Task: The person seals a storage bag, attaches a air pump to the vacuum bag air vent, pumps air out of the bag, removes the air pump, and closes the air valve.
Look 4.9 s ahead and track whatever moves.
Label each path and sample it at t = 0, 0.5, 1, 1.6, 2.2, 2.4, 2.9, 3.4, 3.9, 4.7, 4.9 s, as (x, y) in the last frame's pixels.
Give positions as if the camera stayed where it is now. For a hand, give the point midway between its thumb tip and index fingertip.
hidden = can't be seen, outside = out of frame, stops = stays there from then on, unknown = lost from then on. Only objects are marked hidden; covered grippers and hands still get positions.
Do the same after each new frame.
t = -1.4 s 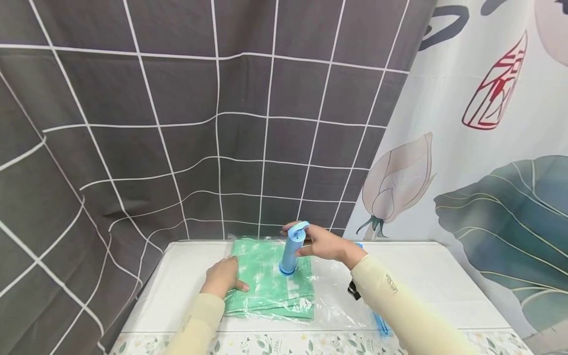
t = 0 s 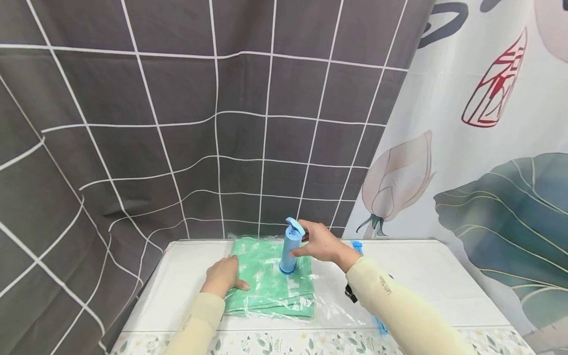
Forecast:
left hand: (244, 275) (243, 275) (259, 268) (297, 259) (296, 257) (295, 257) (298, 257) (291, 257) (265, 279) (299, 250) (302, 249)
right hand: (293, 247) (295, 245) (293, 241) (291, 247) (292, 243) (291, 236) (289, 239) (290, 241) (293, 241) (293, 237) (294, 233)

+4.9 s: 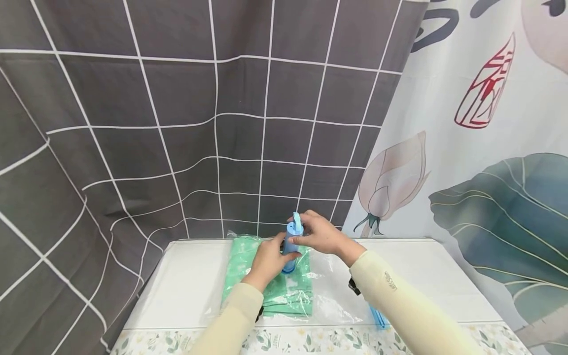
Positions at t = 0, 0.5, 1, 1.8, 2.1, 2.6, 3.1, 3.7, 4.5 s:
right hand: (292, 232) (299, 226) (302, 192) (298, 226) (304, 195) (303, 188) (296, 227) (302, 179) (296, 227)

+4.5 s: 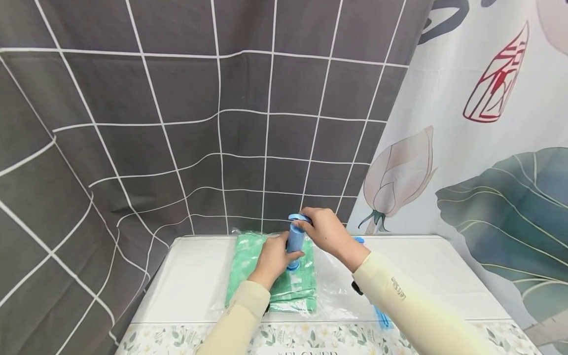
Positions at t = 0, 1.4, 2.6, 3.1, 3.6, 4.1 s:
right hand: (300, 224) (299, 223) (298, 219) (300, 206) (304, 180) (298, 222)

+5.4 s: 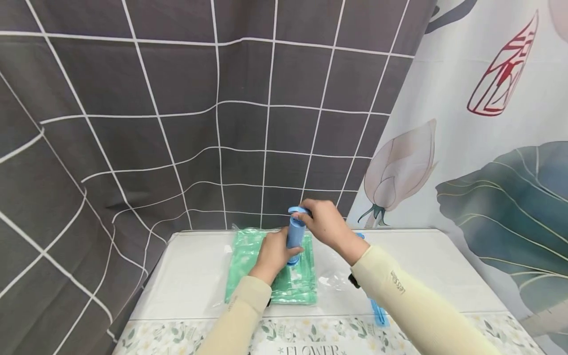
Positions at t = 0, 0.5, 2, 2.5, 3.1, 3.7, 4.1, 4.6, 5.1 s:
left hand: (301, 241) (302, 240) (302, 241) (280, 251) (251, 268) stops
right hand: (298, 214) (300, 210) (298, 216) (299, 227) (294, 235) (295, 237) stops

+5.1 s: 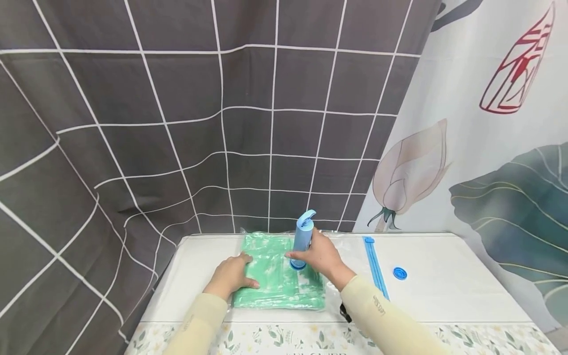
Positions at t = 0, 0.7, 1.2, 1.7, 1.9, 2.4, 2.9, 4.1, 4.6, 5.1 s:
light blue hand air pump: (303, 240) (302, 242) (302, 240) (301, 242) (302, 241) (301, 240) (300, 240) (300, 240) (299, 238) (312, 222)
right hand: (300, 244) (299, 251) (301, 246) (300, 250) (299, 244) (300, 248) (300, 243) (302, 242) (299, 242) (313, 225)

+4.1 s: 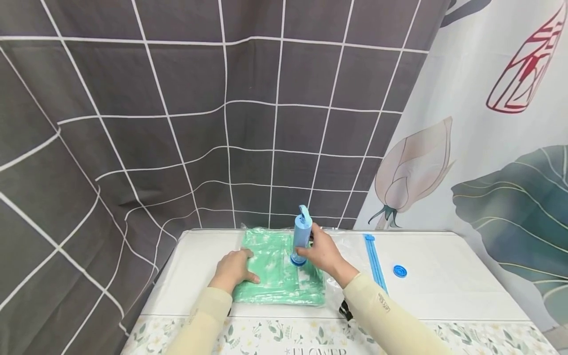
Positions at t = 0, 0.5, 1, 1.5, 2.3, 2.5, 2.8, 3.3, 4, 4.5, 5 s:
light blue hand air pump: (301, 237) (301, 235) (314, 219) (388, 230) (434, 271) (428, 270) stops
right hand: (303, 239) (300, 238) (315, 223) (394, 231) (444, 272) (439, 271) (437, 270) (437, 270) (408, 270) (406, 275) (399, 265)

